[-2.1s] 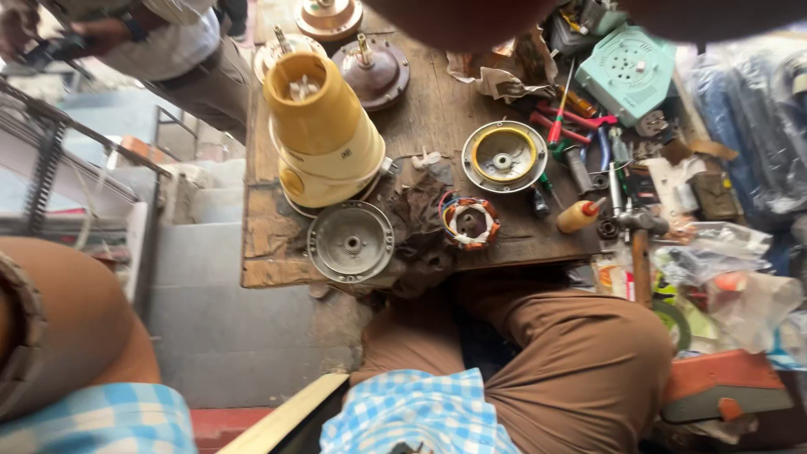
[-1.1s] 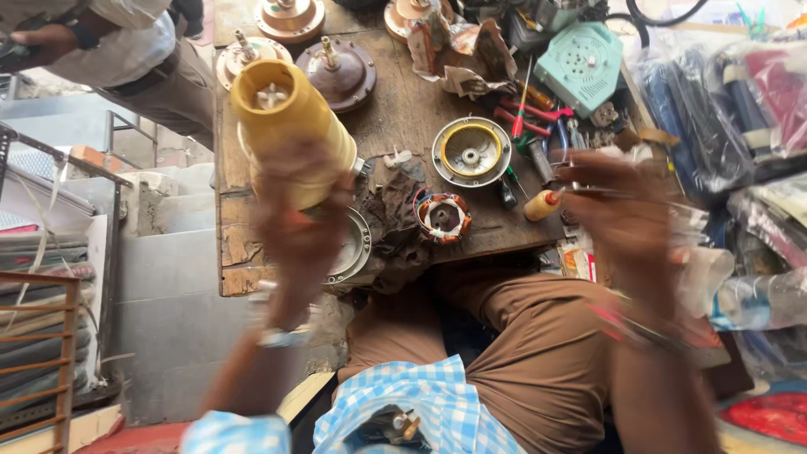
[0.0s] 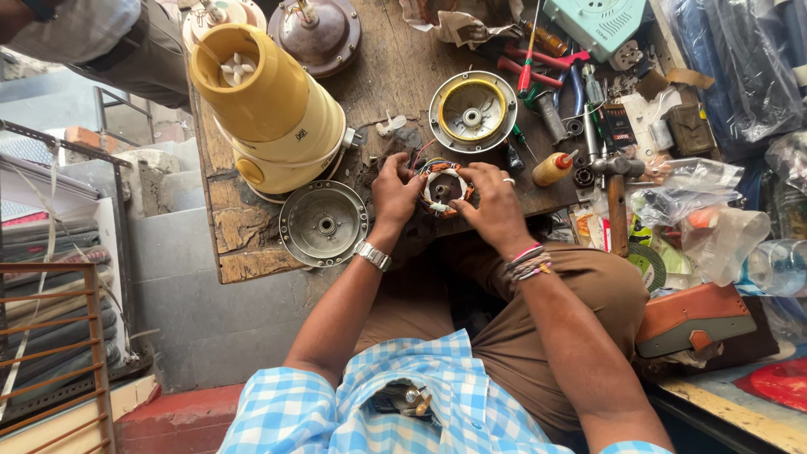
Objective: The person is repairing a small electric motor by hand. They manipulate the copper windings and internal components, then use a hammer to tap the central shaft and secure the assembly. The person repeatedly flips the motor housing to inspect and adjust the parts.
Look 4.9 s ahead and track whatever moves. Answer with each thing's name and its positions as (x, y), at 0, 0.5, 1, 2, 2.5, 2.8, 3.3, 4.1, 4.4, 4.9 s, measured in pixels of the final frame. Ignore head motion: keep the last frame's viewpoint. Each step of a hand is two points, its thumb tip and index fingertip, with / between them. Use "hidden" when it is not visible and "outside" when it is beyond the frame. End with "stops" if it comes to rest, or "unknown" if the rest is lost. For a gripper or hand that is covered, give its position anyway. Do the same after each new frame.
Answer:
motor stator with copper windings: (444, 188) (453, 184) (456, 176) (456, 171) (455, 176) stops
left hand: (423, 174)/(406, 156) (416, 166)/(421, 162) (454, 178)/(459, 172) (437, 155)/(439, 149) (455, 177)/(458, 176) (454, 180)/(457, 179) (446, 173)/(451, 171) (452, 183)/(456, 185) (452, 186)/(453, 187) (448, 182)/(450, 184)
right hand: (455, 202)/(463, 171) (448, 188)/(449, 171) (471, 169)/(467, 153) (480, 162)/(478, 160) (463, 174)/(462, 169) (464, 174)/(461, 168) (459, 185)/(456, 178) (459, 187)/(454, 166) (461, 184)/(460, 177) (461, 188)/(458, 172)

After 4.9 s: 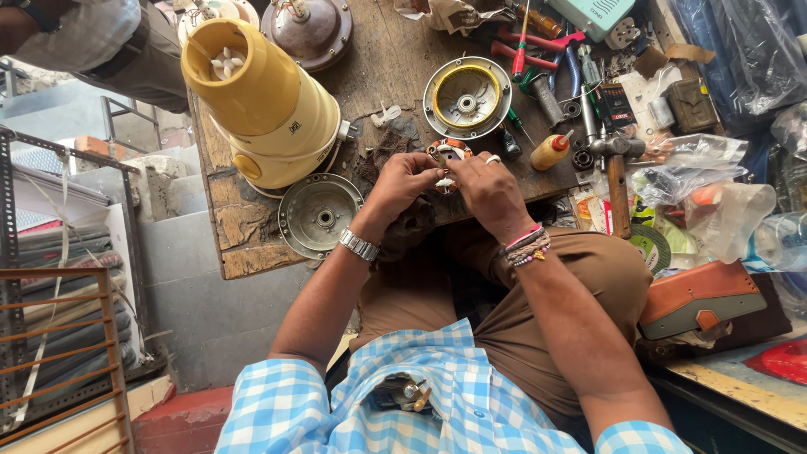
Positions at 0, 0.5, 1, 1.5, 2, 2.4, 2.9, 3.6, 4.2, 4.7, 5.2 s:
left hand: (442, 172)/(445, 174) (444, 181)/(445, 172) (441, 176)/(443, 166) (442, 174)/(441, 169) (447, 162)/(450, 146) (451, 154)/(448, 146) (429, 160)/(426, 164) (437, 182)/(437, 172) (448, 198)/(410, 144) (449, 197)/(413, 140) (448, 202)/(419, 140)
right hand: (455, 177)/(451, 160) (451, 182)/(457, 168) (451, 178)/(456, 166) (454, 166)/(467, 174) (472, 190)/(471, 180) (453, 171)/(450, 157) (450, 174)/(453, 165) (437, 193)/(442, 180) (454, 180)/(461, 173) (463, 169)/(469, 167) (453, 162)/(456, 168)

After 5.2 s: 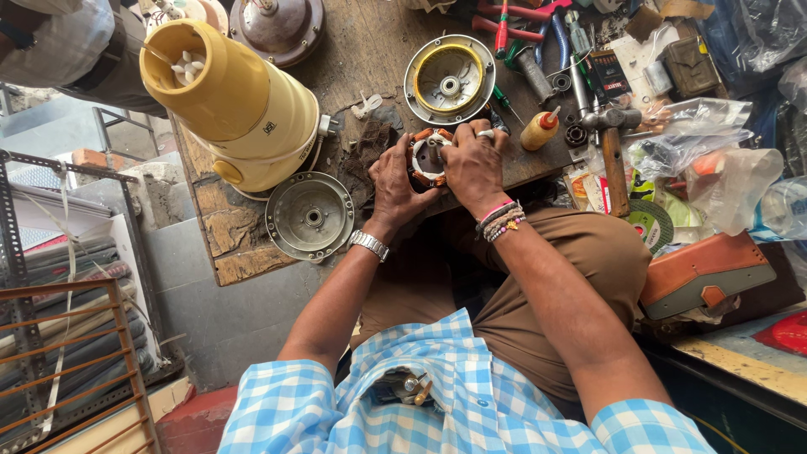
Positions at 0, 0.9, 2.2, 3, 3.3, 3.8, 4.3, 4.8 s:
right hand: (442, 152)/(446, 159) (449, 161)/(451, 156) (448, 163)/(456, 154) (443, 161)/(448, 155) (446, 164)/(452, 158) (438, 160)/(441, 154) (445, 168)/(451, 160) (446, 168)/(453, 156)

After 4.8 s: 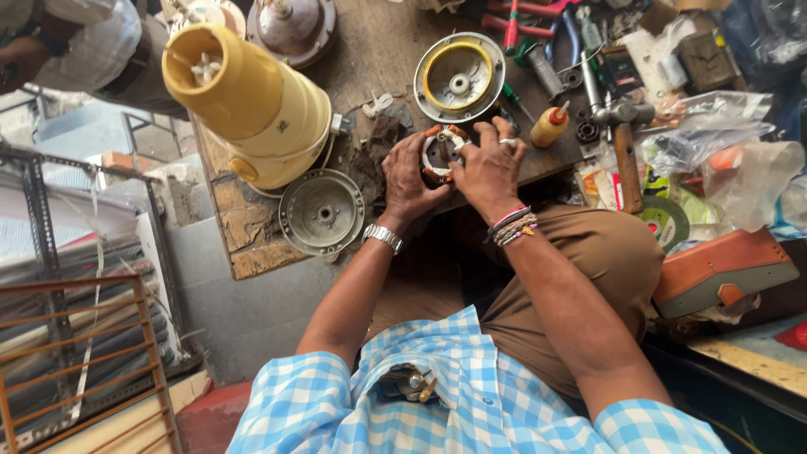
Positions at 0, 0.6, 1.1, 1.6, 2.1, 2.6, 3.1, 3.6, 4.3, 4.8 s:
left hand: (449, 184)/(424, 132) (447, 188)/(427, 136) (447, 189)/(427, 136) (448, 187)/(428, 136) (449, 185)/(426, 135) (449, 184)/(427, 135) (450, 185)/(425, 138) (449, 186)/(426, 136) (438, 174)/(437, 168) (443, 156)/(450, 156)
right hand: (454, 165)/(460, 153) (458, 165)/(465, 165) (455, 169)/(460, 160) (451, 155)/(453, 151) (454, 159)/(461, 152) (451, 163)/(459, 157) (450, 156)/(452, 153) (465, 162)/(473, 156) (469, 175)/(470, 168) (460, 174)/(465, 166)

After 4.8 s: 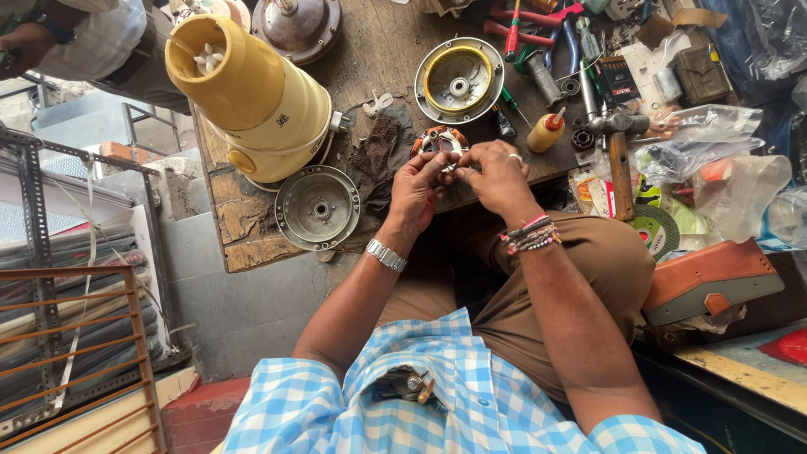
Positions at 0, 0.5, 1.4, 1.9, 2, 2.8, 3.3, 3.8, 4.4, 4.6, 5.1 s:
right hand: (457, 175)/(462, 166) (450, 163)/(453, 153) (443, 170)/(448, 154) (456, 161)/(459, 157) (455, 161)/(459, 157) (451, 163)/(454, 157) (451, 165)/(454, 161) (451, 163)/(451, 159) (450, 167)/(452, 163) stops

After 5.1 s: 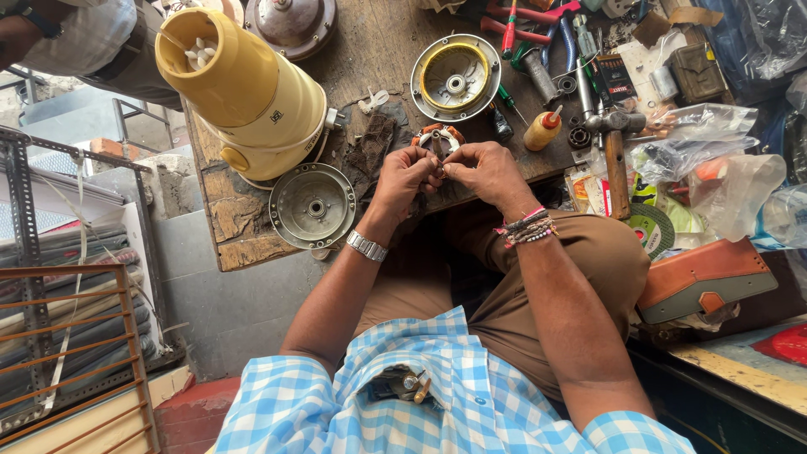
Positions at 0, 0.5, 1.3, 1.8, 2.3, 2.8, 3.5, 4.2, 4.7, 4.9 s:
left hand: (434, 159)/(437, 162) (434, 158)/(436, 162) (437, 173)/(439, 162) (439, 174)/(437, 170) (434, 176)/(439, 157) (429, 164)/(429, 161) (433, 173)/(432, 162) (443, 165)/(443, 156) (441, 145)/(437, 173) (440, 164)/(431, 150)

